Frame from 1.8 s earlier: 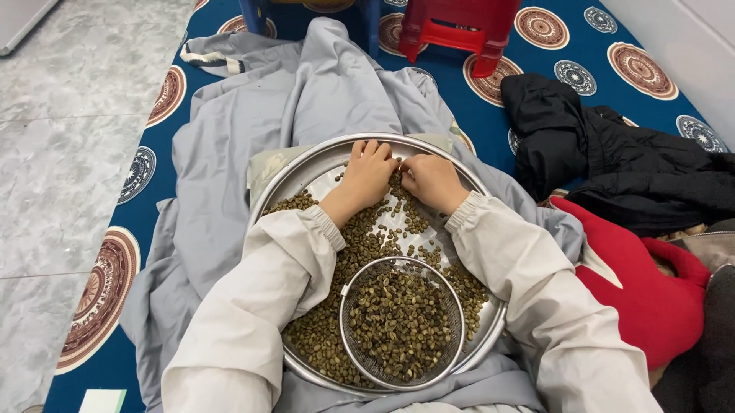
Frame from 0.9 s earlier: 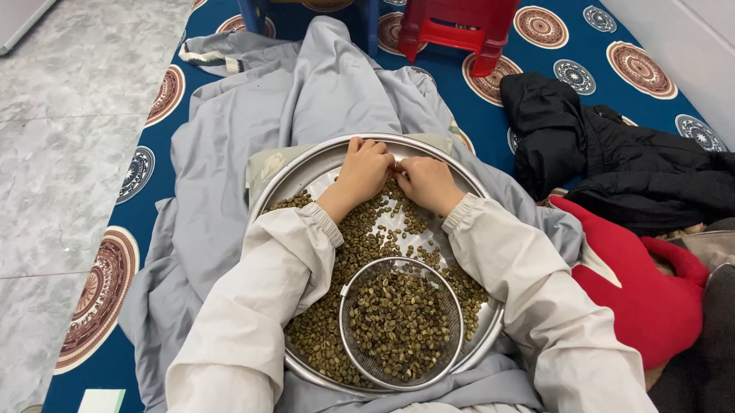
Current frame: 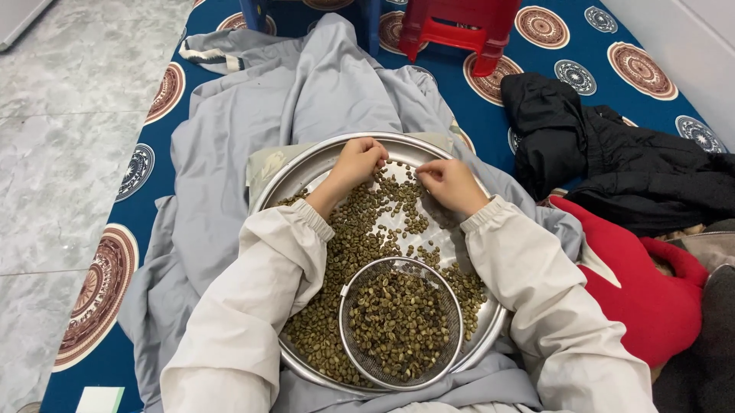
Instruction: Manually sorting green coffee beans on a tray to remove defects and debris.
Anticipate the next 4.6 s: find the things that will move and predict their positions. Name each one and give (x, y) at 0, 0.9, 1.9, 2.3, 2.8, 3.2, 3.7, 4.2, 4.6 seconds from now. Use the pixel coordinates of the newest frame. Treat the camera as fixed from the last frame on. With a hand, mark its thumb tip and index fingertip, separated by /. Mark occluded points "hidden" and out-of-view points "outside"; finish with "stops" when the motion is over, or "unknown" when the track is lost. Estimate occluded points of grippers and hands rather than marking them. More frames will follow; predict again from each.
left hand: (380, 154)/(387, 159) (387, 184)/(392, 184) (386, 181)/(387, 181) (388, 181)/(390, 179) (390, 180)/(389, 183) (389, 176)/(389, 177) (389, 177)/(388, 172) (389, 172)/(389, 170) (390, 157)/(389, 161)
right hand: (423, 177)/(417, 173) (424, 175)/(418, 172) (410, 187)/(403, 182) (428, 169)/(422, 172) (421, 186)/(417, 184) (420, 183)/(421, 181) (445, 169)/(434, 168) (431, 179)/(429, 175) (426, 162)/(421, 162)

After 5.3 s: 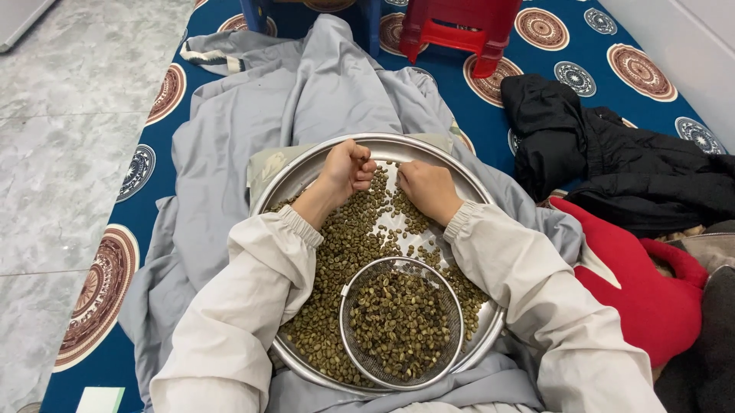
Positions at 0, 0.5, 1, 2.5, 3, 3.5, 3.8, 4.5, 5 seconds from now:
left hand: (363, 151)/(362, 154) (369, 161)/(374, 164) (371, 164)/(379, 166) (388, 198)/(395, 196) (388, 194)/(390, 193) (393, 193)/(396, 191) (406, 192)/(407, 192) (399, 169)/(399, 172) (379, 173)/(388, 178)
right hand: (402, 174)/(403, 173) (412, 180)/(402, 177) (405, 175)/(402, 173) (426, 198)/(419, 192) (412, 196)/(408, 191) (436, 188)/(424, 183) (422, 201)/(415, 191) (439, 169)/(437, 176) (418, 195)/(412, 190)

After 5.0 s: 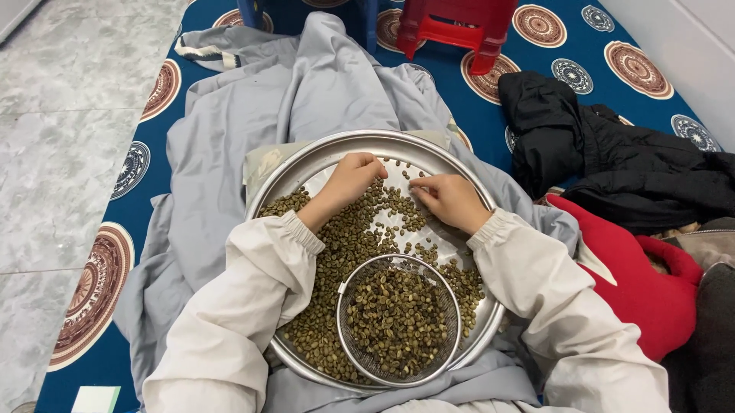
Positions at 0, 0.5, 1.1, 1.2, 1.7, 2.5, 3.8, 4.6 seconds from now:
left hand: (379, 170)/(387, 176) (373, 172)/(379, 176) (376, 203)/(379, 199) (381, 206)/(384, 202) (382, 206)/(382, 204) (355, 156)/(358, 160) (363, 180)/(364, 181) (363, 181)/(364, 181)
right hand: (417, 193)/(412, 187) (417, 169)/(416, 172) (404, 203)/(401, 198) (409, 198)/(406, 193) (413, 203)/(409, 197) (400, 156)/(389, 155) (404, 182)/(396, 180) (421, 159)/(415, 157)

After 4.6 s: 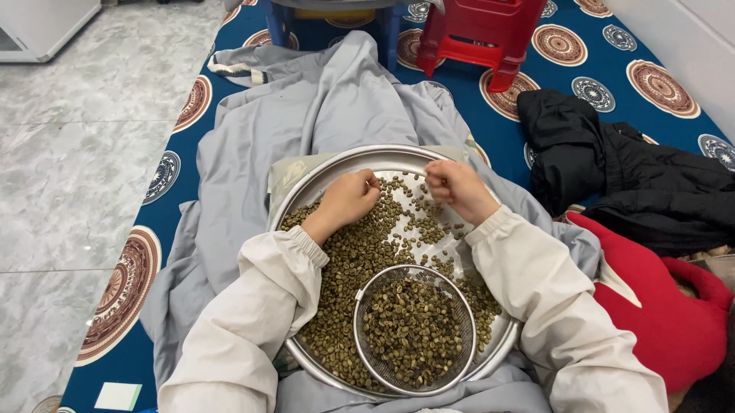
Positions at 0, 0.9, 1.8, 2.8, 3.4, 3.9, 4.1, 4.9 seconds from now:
left hand: (375, 192)/(376, 192) (378, 205)/(379, 201) (382, 205)/(384, 201) (388, 205)/(393, 202) (386, 204)/(388, 203) (391, 207)/(388, 204) (390, 198)/(385, 196) (359, 185)/(365, 188)
right hand: (433, 171)/(426, 169) (417, 204)/(412, 200) (406, 211)/(401, 205) (412, 206)/(413, 201) (408, 206)/(401, 200) (401, 210)/(402, 206) (410, 188)/(409, 191) (429, 210)/(424, 204)

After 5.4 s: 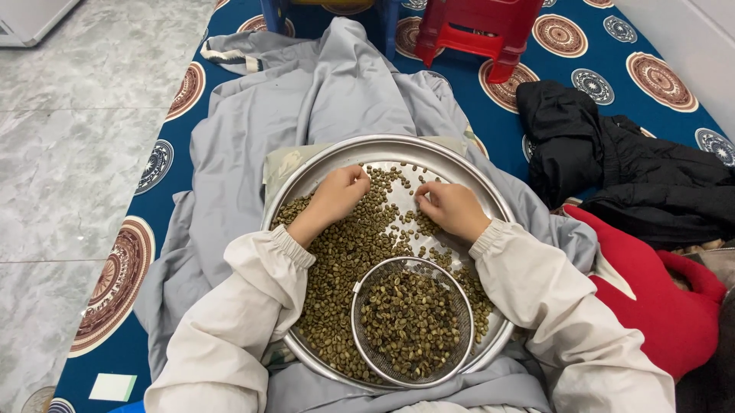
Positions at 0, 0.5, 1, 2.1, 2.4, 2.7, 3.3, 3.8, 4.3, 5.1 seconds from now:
left hand: (366, 185)/(368, 192) (353, 180)/(366, 173) (360, 185)/(367, 181) (385, 180)/(390, 181) (374, 159)/(375, 162) (349, 149)/(349, 156) (346, 176)/(349, 178) (352, 181)/(352, 178) (356, 183)/(355, 182) (363, 202)/(364, 199)
right hand: (422, 200)/(418, 194) (381, 194)/(378, 184) (404, 175)/(400, 170) (418, 157)/(417, 162) (414, 180)/(404, 177) (409, 183)/(407, 183) (388, 192)/(384, 190) (406, 173)/(405, 169) (385, 196)/(381, 195) (398, 174)/(393, 178)

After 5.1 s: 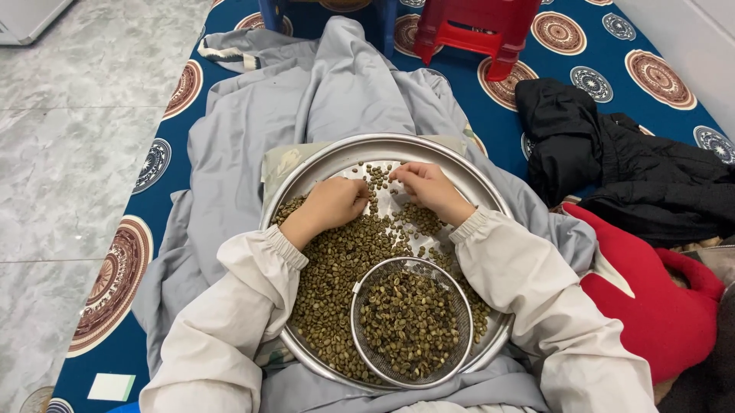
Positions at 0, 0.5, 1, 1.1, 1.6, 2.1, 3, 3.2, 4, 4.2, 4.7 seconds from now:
round metal mesh sieve with coffee beans: (412, 321) (412, 321) (412, 321) (412, 321) (412, 321) (412, 321) (409, 327) (411, 326) (312, 203) (300, 203) (334, 238)
left hand: (362, 200)/(363, 198) (381, 146)/(405, 172) (391, 152)/(391, 170) (391, 153)/(386, 170) (416, 225)/(397, 258) (431, 355)/(424, 343) (383, 274)/(367, 271) (379, 267)/(369, 270) (248, 184)/(253, 191) (235, 181)/(243, 190) (274, 203)/(281, 212)
right hand: (398, 173)/(392, 177) (386, 150)/(374, 123) (386, 169)/(367, 121) (382, 171)/(372, 120) (416, 184)/(441, 151) (360, 190)/(375, 153) (468, 243)/(452, 228) (489, 267)/(473, 253) (378, 360)/(365, 350) (391, 310)/(380, 300) (404, 234)/(402, 213)

